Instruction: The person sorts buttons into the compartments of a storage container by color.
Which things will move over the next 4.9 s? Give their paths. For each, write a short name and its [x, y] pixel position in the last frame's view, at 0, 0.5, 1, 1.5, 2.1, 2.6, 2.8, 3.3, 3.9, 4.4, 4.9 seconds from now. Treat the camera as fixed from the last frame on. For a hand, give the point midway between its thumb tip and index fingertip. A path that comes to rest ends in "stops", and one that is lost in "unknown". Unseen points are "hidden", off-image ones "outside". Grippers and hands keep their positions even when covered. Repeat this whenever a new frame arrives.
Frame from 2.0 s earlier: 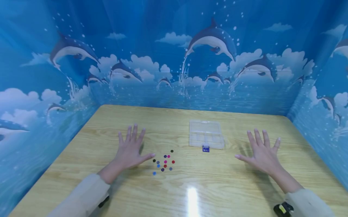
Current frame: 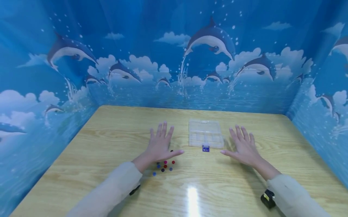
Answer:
left hand: [177, 138] [186, 137] [189, 135] [191, 134] stops
right hand: [226, 140] [223, 139] [222, 137] [219, 136] unknown

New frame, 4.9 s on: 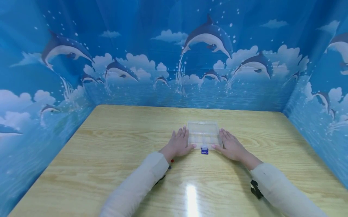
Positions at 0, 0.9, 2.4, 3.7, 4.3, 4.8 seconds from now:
clear plastic compartment box: [204, 136] [203, 138] hidden hidden [202, 148] [202, 150]

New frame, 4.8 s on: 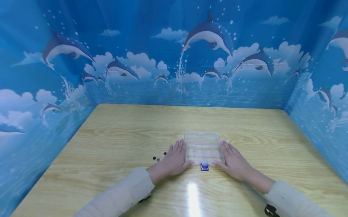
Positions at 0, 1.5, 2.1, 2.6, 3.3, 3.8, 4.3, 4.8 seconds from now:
left hand: [189, 151] [189, 154] [189, 154] [183, 151] [170, 146] [163, 145] [158, 150] [154, 156]

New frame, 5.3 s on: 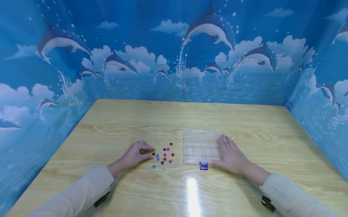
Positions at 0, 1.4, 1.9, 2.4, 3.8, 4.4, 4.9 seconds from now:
black button: [153, 154] [154, 154] [153, 152] [154, 146] [167, 142] [172, 142] [177, 143]
left hand: [154, 154] [152, 154] [151, 151] [152, 146] [165, 142] [170, 142] [175, 142]

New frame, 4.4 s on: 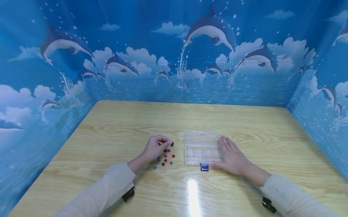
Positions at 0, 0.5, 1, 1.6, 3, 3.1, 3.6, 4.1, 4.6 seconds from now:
black button: [172, 143] [178, 144] [183, 145] [190, 147] [191, 150] stops
left hand: [170, 143] [176, 143] [181, 145] [188, 146] [186, 143] [184, 142] [178, 139] [174, 141] [173, 143]

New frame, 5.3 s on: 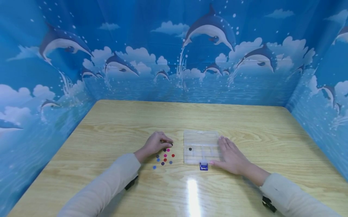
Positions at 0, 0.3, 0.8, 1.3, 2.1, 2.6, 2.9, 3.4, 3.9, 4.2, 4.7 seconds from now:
black button: [172, 145] [172, 145] [172, 145] [172, 144] [171, 144] [173, 142] [174, 142] [177, 142] [182, 143] [184, 143] [187, 144]
left hand: [171, 144] [172, 144] [172, 145] [171, 145] [170, 143] [171, 141] [172, 141] [176, 141] [180, 142] [183, 142] [185, 143]

